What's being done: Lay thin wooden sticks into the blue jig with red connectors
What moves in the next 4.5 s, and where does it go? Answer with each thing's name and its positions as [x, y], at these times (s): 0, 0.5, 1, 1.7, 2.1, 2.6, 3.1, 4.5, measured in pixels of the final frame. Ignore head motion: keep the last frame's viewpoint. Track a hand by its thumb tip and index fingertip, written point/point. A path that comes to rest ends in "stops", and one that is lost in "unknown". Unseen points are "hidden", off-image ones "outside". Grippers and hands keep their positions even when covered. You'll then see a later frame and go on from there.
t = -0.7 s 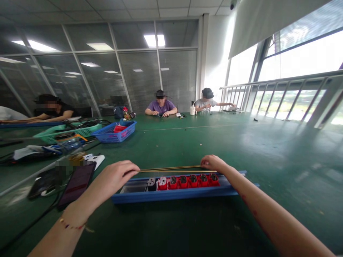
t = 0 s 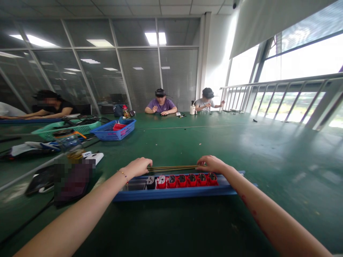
thin wooden stick: [174, 168] [176, 168] [177, 161] [176, 172] [178, 175] [178, 174] [178, 175] [174, 167]
thin wooden stick: [174, 170] [176, 168] [177, 161] [176, 173] [178, 176] [178, 175] [178, 177] [180, 178]
thin wooden stick: [176, 167] [176, 167] [177, 161] [178, 173] [181, 177] [181, 176] [181, 177] [182, 179]
left hand: [148, 172]/[151, 168] [146, 169]/[151, 170] [147, 163]/[150, 160] [146, 170]/[147, 169] [149, 175]/[150, 175] [149, 176]/[149, 175] [148, 177]/[148, 177] [143, 177]/[145, 180]
right hand: [198, 168]/[198, 167] [204, 167]/[199, 167] [212, 161]/[209, 160] [209, 169]/[209, 171] [210, 173]/[210, 173] [211, 172]/[210, 171] [211, 173]/[213, 176] [205, 167]/[203, 167]

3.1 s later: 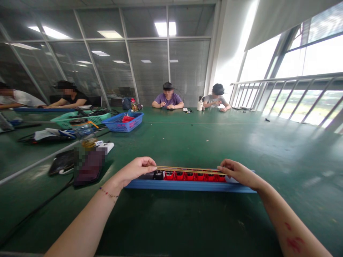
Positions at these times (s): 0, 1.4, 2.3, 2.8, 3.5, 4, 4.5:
thin wooden stick: [188, 168] [182, 161] stops
thin wooden stick: [188, 170] [190, 171] [180, 153] [183, 160] stops
thin wooden stick: [188, 171] [189, 173] [189, 173] [189, 173] [191, 172] [190, 166] [180, 155]
left hand: [157, 168]/[157, 168] [153, 167]/[154, 170] [150, 150]/[149, 151] [159, 159]/[161, 160] [160, 169]/[161, 168] [153, 158]/[154, 159] [156, 153]/[156, 154]
right hand: [220, 169]/[221, 172] [212, 163]/[210, 163] [214, 164]/[209, 152] [213, 162]/[208, 162] [215, 162]/[209, 162] [214, 162]/[209, 162] [213, 164]/[207, 152]

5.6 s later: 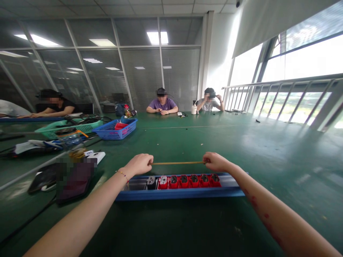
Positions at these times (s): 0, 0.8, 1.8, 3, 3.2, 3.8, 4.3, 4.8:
thin wooden stick: [178, 163] [181, 170] [181, 176] [189, 166] [199, 160] [177, 166] stops
thin wooden stick: [178, 163] [181, 172] [181, 177] [187, 177] [187, 177] [187, 177] [184, 176] [182, 171]
thin wooden stick: [178, 163] [182, 173] [182, 177] [186, 179] stops
left hand: [149, 165]/[150, 166] [149, 167]/[151, 169] [151, 174]/[150, 178] [151, 175]/[152, 174] [151, 175]/[152, 174] [149, 173]/[148, 178] [146, 176]/[142, 184] [141, 163]/[141, 168]
right hand: [209, 164]/[205, 164] [213, 173]/[208, 165] [213, 174]/[212, 174] [229, 155]/[230, 163] [233, 153]/[234, 162] [208, 166]/[207, 166] [210, 165]/[205, 164] [210, 163]/[207, 163]

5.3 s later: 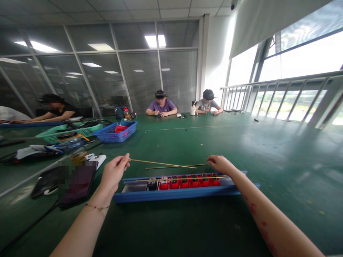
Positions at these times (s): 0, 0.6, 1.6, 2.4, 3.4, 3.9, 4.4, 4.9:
thin wooden stick: [177, 166] [177, 166] [177, 166] [177, 166] [176, 167] [177, 159] [181, 171] [181, 175]
thin wooden stick: [163, 163] [177, 166] [180, 166] [180, 166] [177, 168] [178, 160] [182, 171] [182, 177]
thin wooden stick: [185, 178] [185, 178] [184, 178] [186, 165] [176, 168] [178, 161] [181, 173] [181, 178]
left hand: [130, 156]/[131, 161] [149, 170]/[148, 169] [149, 170]/[152, 167] [150, 168]/[152, 168] [148, 169]/[152, 170] [148, 164]/[149, 164] [146, 170]/[149, 169] [148, 176]/[150, 177]
right hand: [209, 161]/[207, 162] [210, 161]/[207, 162] [220, 178]/[221, 180] [219, 159]/[220, 162] [207, 166]/[202, 165] [210, 162]/[208, 162] [218, 165]/[214, 167] [216, 172]/[214, 173]

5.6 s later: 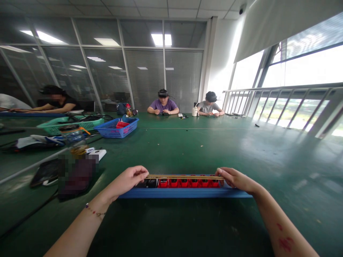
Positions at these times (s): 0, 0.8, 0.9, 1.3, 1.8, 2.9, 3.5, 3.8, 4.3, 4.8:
thin wooden stick: [183, 175] [191, 167] [198, 163] [187, 165] [175, 167] stops
thin wooden stick: [183, 176] [187, 177] [187, 177] [187, 177] [186, 176] [169, 149] [175, 164] [176, 165] stops
left hand: [149, 173]/[149, 177] [150, 172]/[148, 179] [150, 172]/[148, 179] [149, 172]/[149, 178] [149, 172]/[148, 178] [134, 139]/[136, 143] [149, 160]/[148, 162] [151, 166]/[151, 165] [156, 165]/[156, 167] [144, 178]/[145, 176]
right hand: [218, 171]/[218, 180] [231, 158]/[232, 166] [236, 155]/[236, 163] [217, 162]/[220, 167] [207, 166]/[203, 167] [206, 168]/[202, 165] [205, 168]/[201, 167] [205, 168]/[203, 168] stops

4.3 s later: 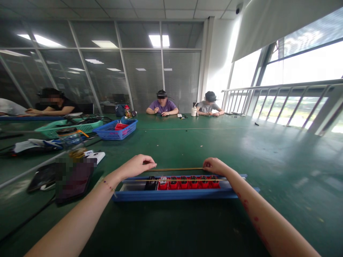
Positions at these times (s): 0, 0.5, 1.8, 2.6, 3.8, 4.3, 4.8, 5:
thin wooden stick: [175, 170] [175, 170] [175, 170] [177, 170] [180, 177] [181, 177] [183, 177] [188, 170]
thin wooden stick: [176, 168] [176, 168] [176, 168] [177, 170] [180, 177] [181, 178] [184, 179] [185, 178]
thin wooden stick: [184, 180] [182, 180] [171, 162] [176, 171] [180, 178] [181, 180] [183, 180] [184, 181]
left hand: [155, 167]/[156, 169] [143, 180]/[144, 179] [143, 157]/[142, 162] [147, 171]/[153, 171] [149, 173]/[148, 175] [151, 176]/[151, 179] [150, 176]/[152, 177] [150, 176]/[152, 175]
right hand: [205, 169]/[204, 169] [206, 169]/[204, 169] [204, 170]/[199, 159] [206, 169]/[202, 168] [213, 175]/[213, 175] [213, 175]/[213, 174] [215, 173]/[219, 180] [224, 162]/[227, 170]

